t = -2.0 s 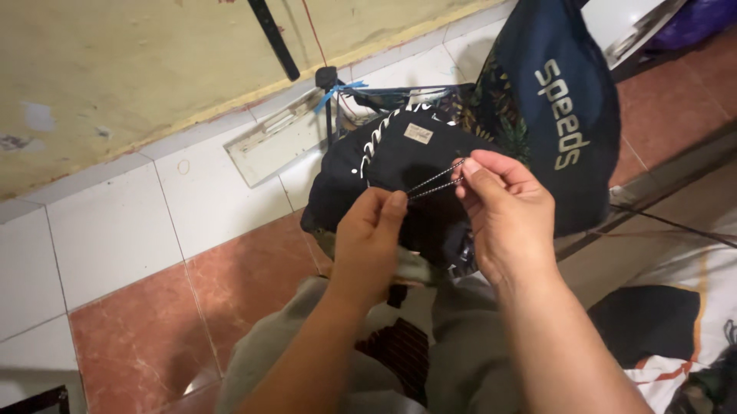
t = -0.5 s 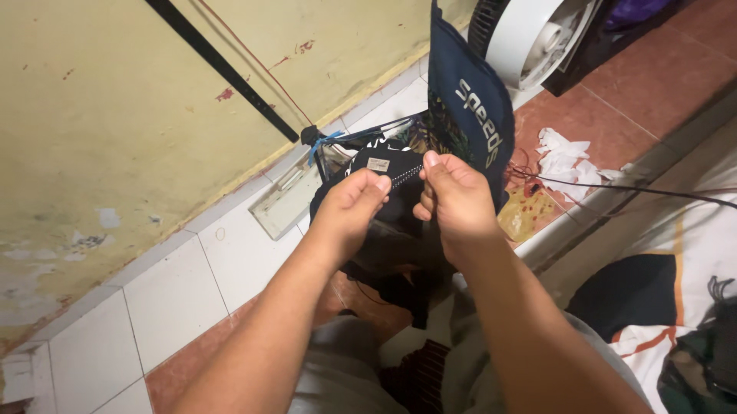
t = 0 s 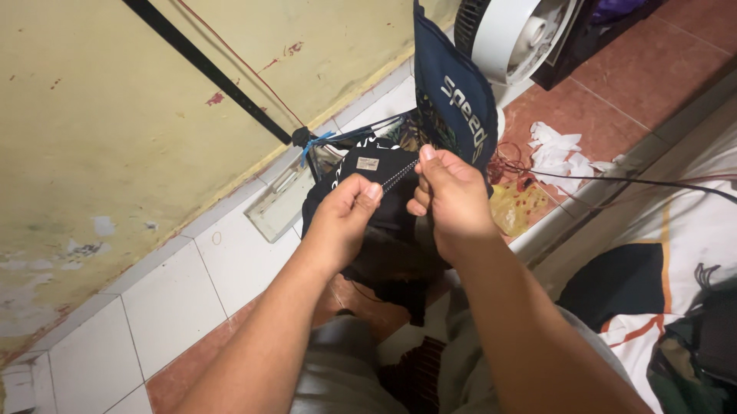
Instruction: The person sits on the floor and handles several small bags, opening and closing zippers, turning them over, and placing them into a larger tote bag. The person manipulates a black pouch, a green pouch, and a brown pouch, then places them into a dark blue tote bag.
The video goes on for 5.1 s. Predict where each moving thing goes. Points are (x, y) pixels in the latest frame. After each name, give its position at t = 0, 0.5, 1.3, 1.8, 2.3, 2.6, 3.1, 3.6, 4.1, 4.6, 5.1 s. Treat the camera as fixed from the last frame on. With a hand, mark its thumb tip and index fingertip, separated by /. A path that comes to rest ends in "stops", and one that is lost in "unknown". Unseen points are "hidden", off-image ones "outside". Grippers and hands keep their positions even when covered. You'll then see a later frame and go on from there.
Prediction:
olive green pouch with orange label and cord: (394, 255) (393, 260) (364, 260) (291, 138) (347, 154) (387, 211) (397, 215) (396, 213) (401, 190) (392, 191) (384, 182)
left hand: (377, 191)/(376, 206) (366, 197)/(364, 218) (328, 177)/(330, 196) unknown
right hand: (427, 150)/(423, 169) (437, 149)/(431, 170) (397, 182)/(401, 188) (358, 232)/(353, 223) (428, 159)/(430, 142) (434, 172)/(431, 162) (414, 191)/(424, 174) (409, 209)/(429, 184) (435, 186)/(447, 167) (401, 193)/(415, 175) (683, 281)/(709, 239)

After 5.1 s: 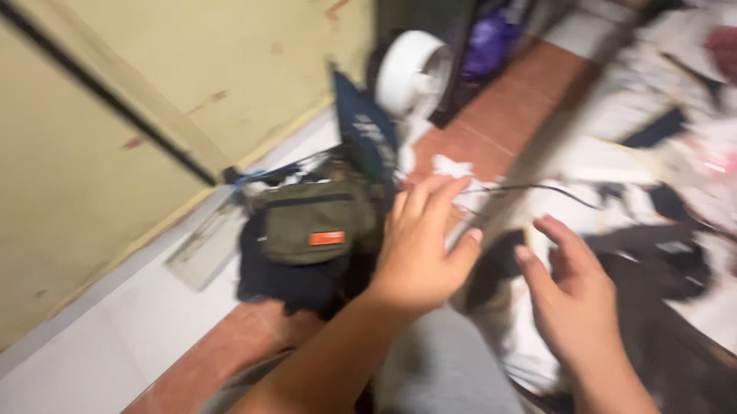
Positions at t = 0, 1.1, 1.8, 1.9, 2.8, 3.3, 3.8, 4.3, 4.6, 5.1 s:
dark brown leather waist bag: (645, 276) (663, 356) outside outside (444, 255) (288, 277) (291, 256) (289, 236) (267, 229) (285, 233)
left hand: (471, 237)/(461, 183) (630, 345)/(604, 273) outside outside (261, 249)/(203, 155) (173, 297)/(128, 255) (229, 296)/(185, 279) (252, 270)/(220, 245) (320, 200)/(309, 195) (343, 201)/(331, 206)
right hand: (523, 255)/(534, 224) (705, 355)/outside outside outside/(697, 343) (652, 229)/(647, 187) (395, 226)/(392, 208) (351, 209)/(348, 193) (338, 204)/(336, 190) (341, 201)/(336, 186) (363, 178)/(344, 187)

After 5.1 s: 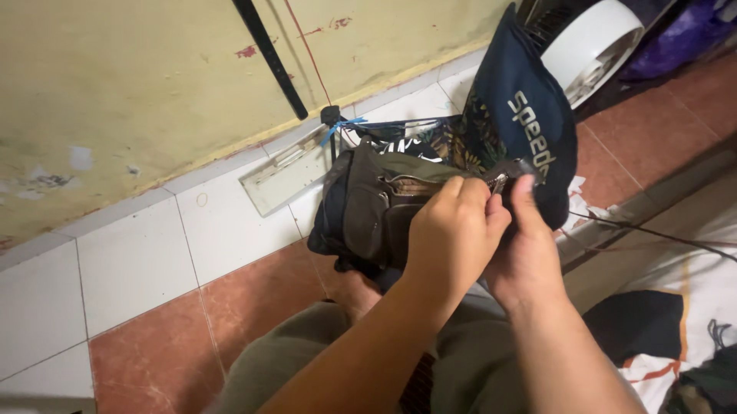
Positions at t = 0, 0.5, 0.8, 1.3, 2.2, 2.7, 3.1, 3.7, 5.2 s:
dark brown leather waist bag: (412, 213) (429, 215) (427, 217) (429, 219) (458, 252) (464, 244) (467, 251) (461, 250) (452, 254)
left hand: (500, 200)/(482, 200) (500, 218)/(479, 218) (505, 204)/(478, 210) (500, 216)/(474, 210) (490, 215)/(473, 229) (483, 215)/(469, 225) (477, 224)/(458, 231) (465, 227)/(449, 239) (456, 230)/(440, 246)
right hand: (530, 177)/(494, 178) (520, 190)/(505, 187) (518, 184)/(499, 185) (505, 182)/(498, 200) (514, 193)/(497, 195) (513, 189)/(491, 193) (489, 203)/(482, 204) (488, 201)/(483, 204) (481, 208)/(462, 213)

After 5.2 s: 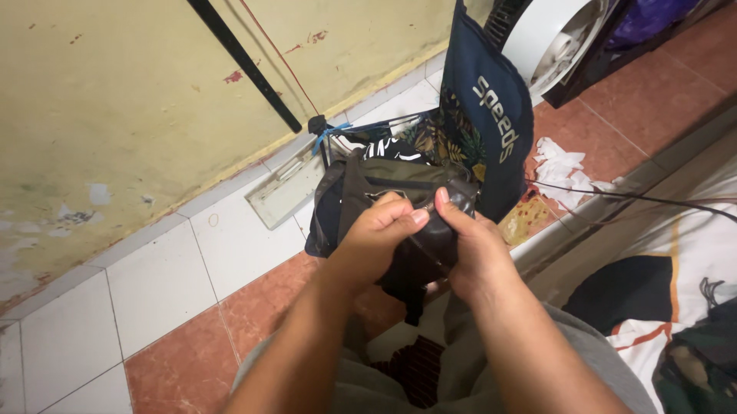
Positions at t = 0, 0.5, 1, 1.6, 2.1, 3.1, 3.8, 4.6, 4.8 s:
left hand: (422, 216)/(412, 233) (434, 194)/(421, 203) (424, 197)/(421, 215) (418, 197)/(417, 213) (411, 191)/(417, 201) (416, 197)/(410, 210) (413, 192)/(408, 199) (406, 189)/(411, 209) (408, 185)/(409, 201)
right hand: (445, 192)/(432, 199) (455, 184)/(444, 188) (446, 191)/(445, 193) (450, 186)/(453, 185) (431, 198)/(438, 192) (442, 190)/(435, 192) (438, 191)/(435, 186) (443, 192)/(441, 190) (446, 190)/(446, 188)

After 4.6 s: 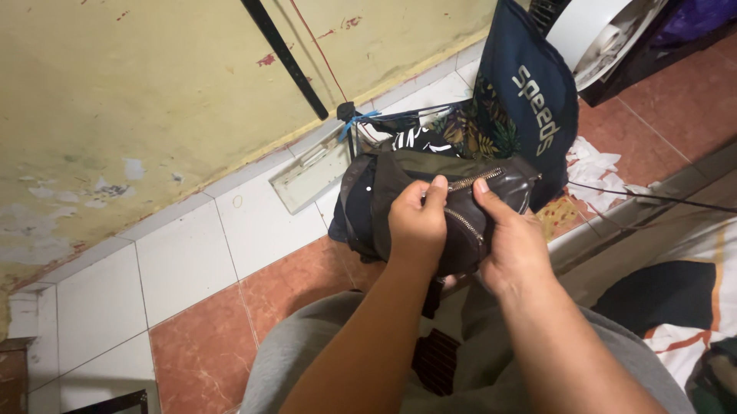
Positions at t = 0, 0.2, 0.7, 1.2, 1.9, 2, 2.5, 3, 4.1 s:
dark brown leather waist bag: (456, 219) (458, 220) (456, 223) (456, 218) (469, 232) (465, 231) (455, 233) (454, 217) (449, 228)
left hand: (441, 180)/(444, 201) (444, 177)/(442, 193) (434, 186)/(430, 191) (448, 186)/(436, 199) (465, 214)/(452, 219) (453, 212)/(444, 219) (430, 208)/(420, 224) (431, 162)/(425, 183) (402, 186)/(399, 210)
right hand: (481, 185)/(479, 184) (485, 184)/(484, 182) (504, 171)/(495, 171) (472, 185)/(513, 167) (483, 191)/(488, 217) (483, 192)/(487, 210) (485, 183)/(491, 208) (474, 180)/(470, 190) (488, 180)/(485, 178)

